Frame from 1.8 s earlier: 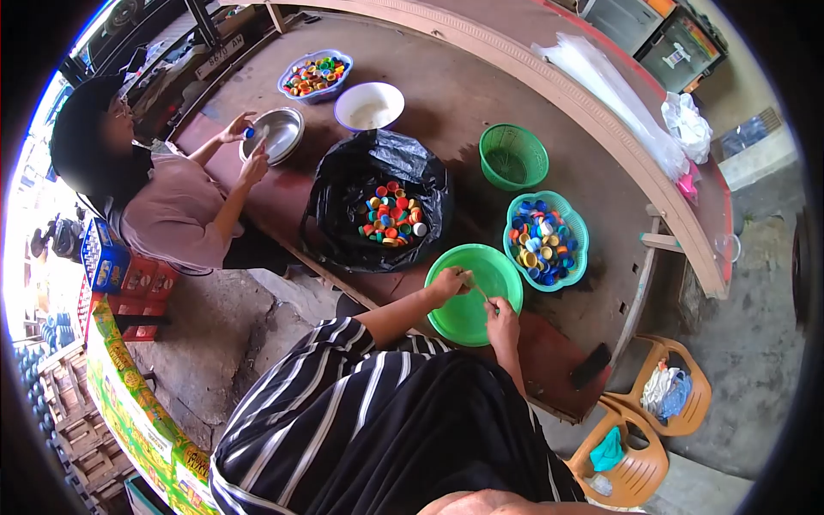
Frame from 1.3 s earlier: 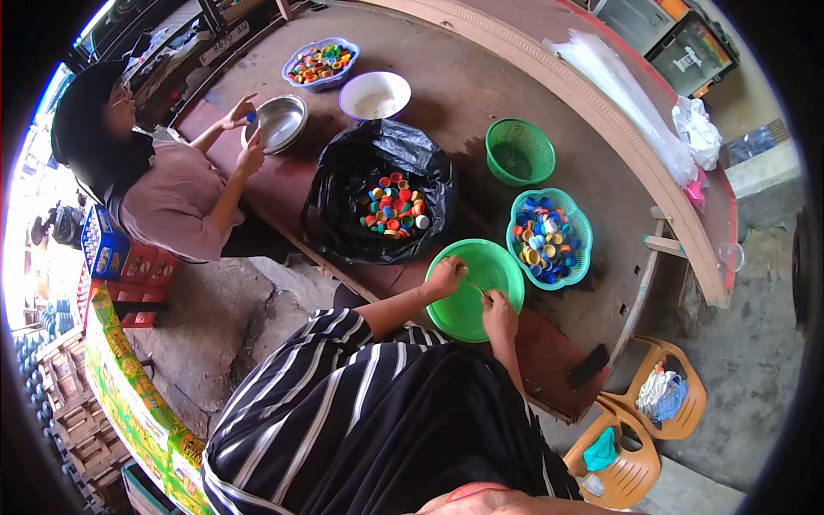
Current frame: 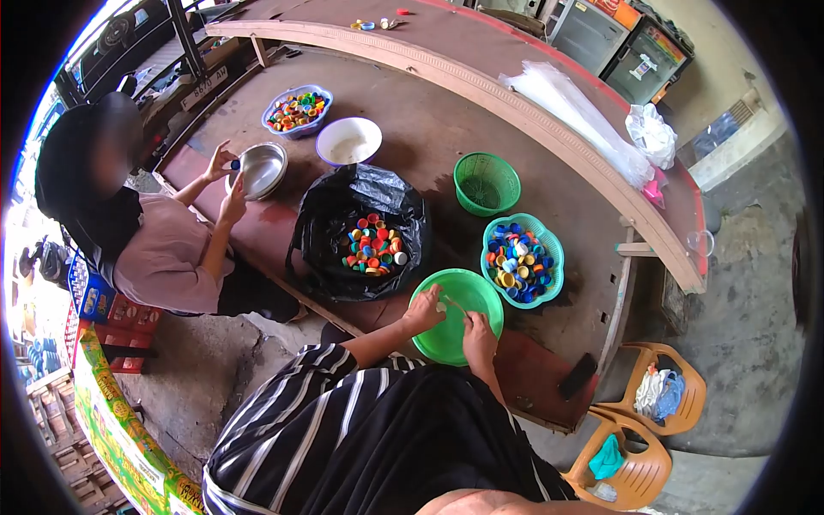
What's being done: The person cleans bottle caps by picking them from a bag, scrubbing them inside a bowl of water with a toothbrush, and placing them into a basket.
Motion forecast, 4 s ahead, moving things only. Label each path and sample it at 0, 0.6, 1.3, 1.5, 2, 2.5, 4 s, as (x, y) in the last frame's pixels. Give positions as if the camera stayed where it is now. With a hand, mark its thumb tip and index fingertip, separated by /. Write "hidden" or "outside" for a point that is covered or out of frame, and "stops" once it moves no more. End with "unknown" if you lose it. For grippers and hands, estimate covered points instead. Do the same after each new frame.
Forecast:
pale green toothbrush: (457, 308) (463, 311) (460, 322) (463, 315) (471, 315) (476, 286) (465, 312)
white bottle cap: (440, 306) (443, 306) (439, 307) (440, 304) (503, 256) (521, 249) (521, 249)
left hand: (443, 313)/(440, 290) (446, 311)/(444, 292) (447, 310)/(448, 301) (447, 307)/(452, 296) (504, 258)/(507, 245) (388, 255)/(390, 249) (447, 301)/(444, 299)
right hand: (467, 320)/(469, 317) (471, 324)/(473, 319) (471, 334)/(471, 330) (473, 331)/(474, 326) (481, 330)/(483, 321) (485, 304)/(487, 293) (470, 331)/(472, 311)

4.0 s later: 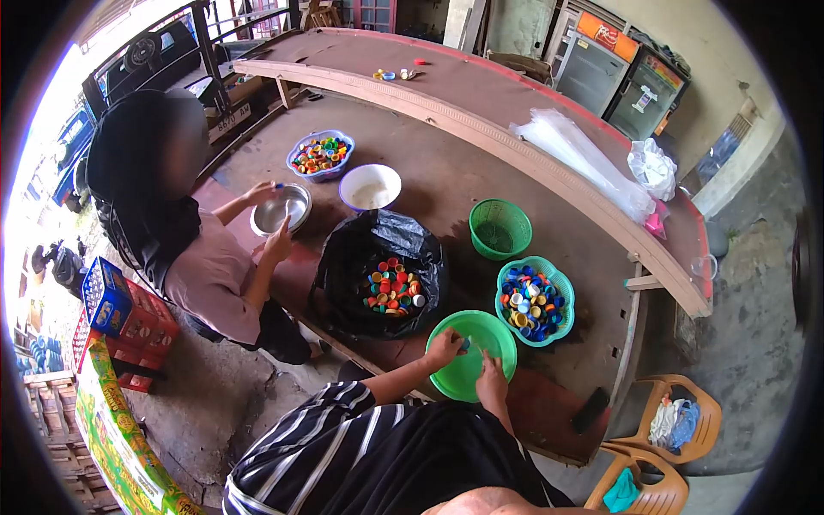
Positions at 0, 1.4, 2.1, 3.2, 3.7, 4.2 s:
pale green toothbrush: (480, 350) (475, 348) (478, 357) (568, 281) (477, 350) (491, 353)
left hand: (463, 341)/(460, 338) (466, 335)/(470, 342) (459, 349)/(457, 338) (454, 340)/(452, 313) (465, 340)/(464, 336) (469, 337)/(469, 334)
right hand: (485, 368)/(487, 349) (476, 372)/(480, 355) (484, 373)/(484, 357) (572, 308)/(572, 289) (488, 371)/(486, 352) (492, 371)/(495, 352)

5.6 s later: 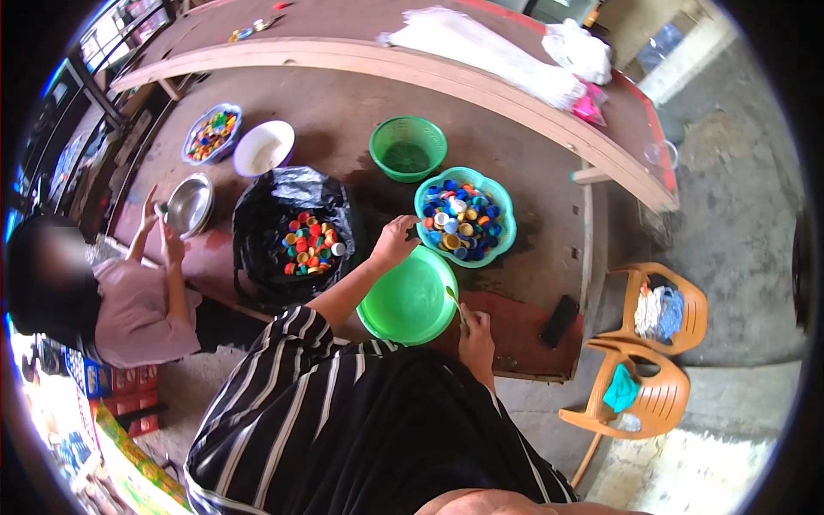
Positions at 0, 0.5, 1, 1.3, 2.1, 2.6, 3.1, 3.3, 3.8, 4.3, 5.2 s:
pale green toothbrush: (456, 303) (404, 278) (401, 293) (406, 293) (394, 290) (405, 289) (407, 282) (397, 292) (406, 287) stops
teal-green bottle cap: hidden hidden hidden (300, 270) (353, 278) (393, 286) (388, 285) (381, 286) (391, 287) stops
left hand: (418, 243)/(419, 221) (297, 273)/(293, 264) (297, 279)/(294, 277) (306, 271)/(298, 271) (346, 275)/(346, 274) (385, 281)/(391, 278) (390, 293)/(389, 280) (391, 294)/(387, 283) (392, 294)/(389, 283) (394, 292)/(390, 282) (391, 286)/(393, 279)
right hand: (464, 326)/(464, 306) (423, 297)/(415, 279) (419, 308)/(411, 292) (422, 310)/(415, 293) (406, 298)/(402, 291) (418, 305)/(417, 293) (422, 297)/(419, 284) (416, 304)/(411, 291) (421, 300)/(417, 288) stops

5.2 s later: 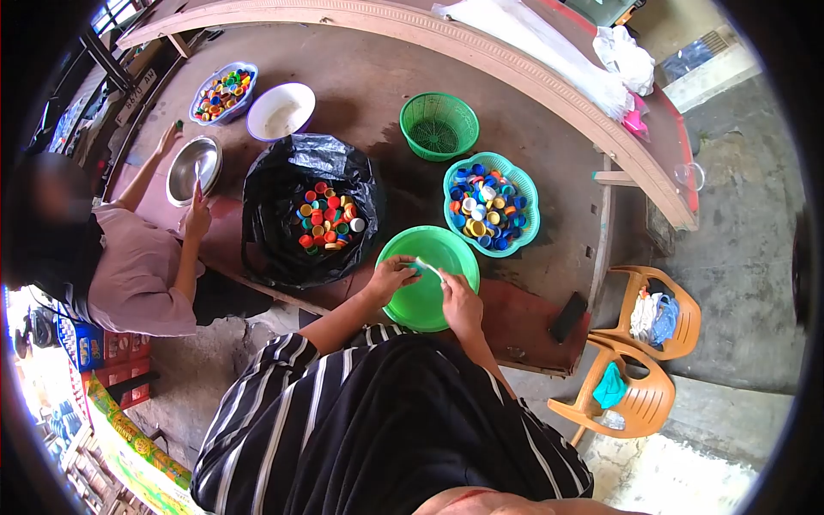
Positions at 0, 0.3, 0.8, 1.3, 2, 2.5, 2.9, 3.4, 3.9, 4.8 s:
left hand: (414, 269)/(415, 262) (416, 274)/(416, 262) (412, 264)/(413, 262) (400, 257)/(409, 260) (399, 255)/(409, 266) (407, 254)/(412, 267) (403, 255)/(405, 266) (411, 255)/(413, 260) (418, 268)/(418, 258) (412, 259)/(417, 258)

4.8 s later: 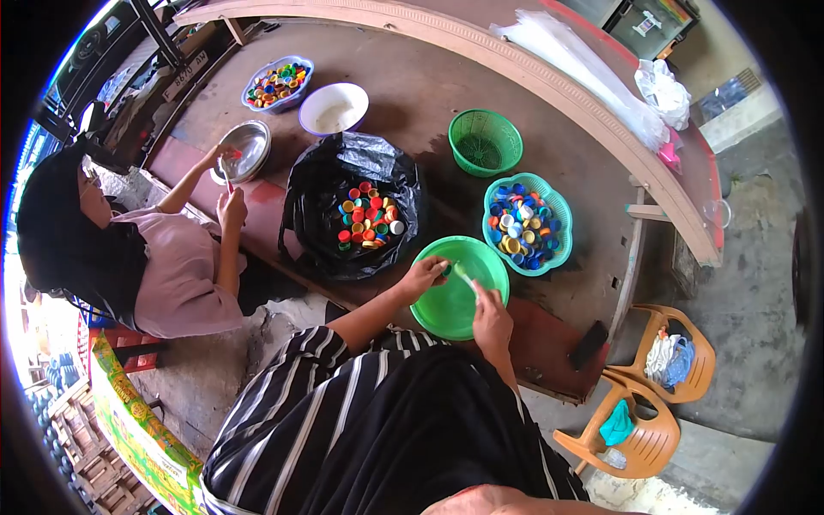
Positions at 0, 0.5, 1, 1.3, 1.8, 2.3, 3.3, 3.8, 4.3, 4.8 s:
pale green toothbrush: (466, 279) (485, 293) (497, 303) (490, 310) (476, 311) (465, 307) (456, 299) (453, 283) (440, 272) (460, 283)
teal-green bottle cap: (444, 270) (494, 243) hidden hidden hidden hidden hidden hidden hidden hidden
light blue bottle cap: hidden hidden hidden hidden hidden hidden hidden (377, 217) (430, 263) (439, 264)
left hand: (447, 266)/(451, 266) (496, 253)/(499, 236) (443, 255)/(446, 241) (372, 268)/(373, 257) (346, 253)/(344, 245) (339, 238)/(332, 240) (337, 216)/(341, 205) (377, 216)/(376, 216) (430, 266)/(436, 258) (436, 274)/(441, 260)
right hand: (479, 306)/(476, 288) (497, 316)/(495, 298) (505, 326)/(510, 305) (499, 335)/(499, 318) (488, 332)/(487, 316) (478, 330)/(479, 313) (465, 326)/(468, 308) (456, 308)/(462, 290) (451, 305)/(455, 280) (464, 313)/(467, 290)

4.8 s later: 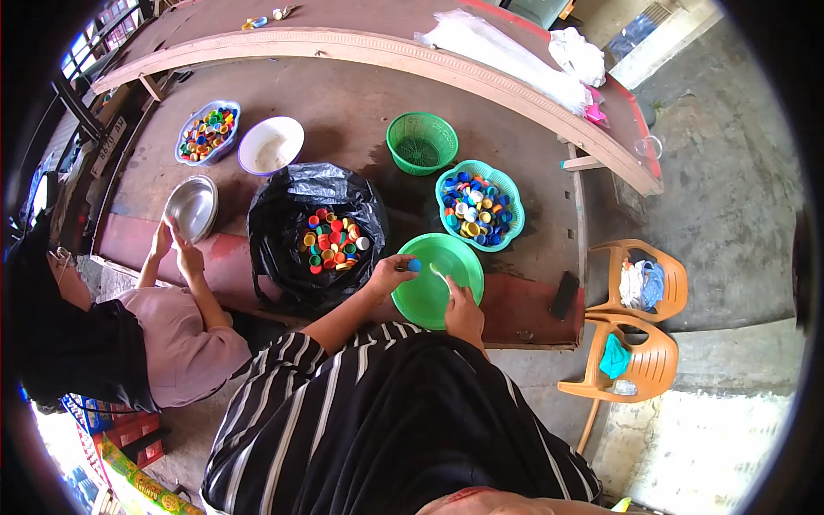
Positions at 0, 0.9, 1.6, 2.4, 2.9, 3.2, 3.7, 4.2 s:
light blue bottle cap: (415, 265) (430, 274) (430, 270) (425, 271) (418, 267) (421, 274) (430, 281) (426, 288)
left hand: (415, 275)/(415, 261) (429, 269)/(433, 268) (434, 273)/(429, 268) (430, 269)/(432, 268) (427, 271)/(423, 269) (428, 278)/(422, 267) (433, 288)/(428, 265) (430, 295)/(421, 272)

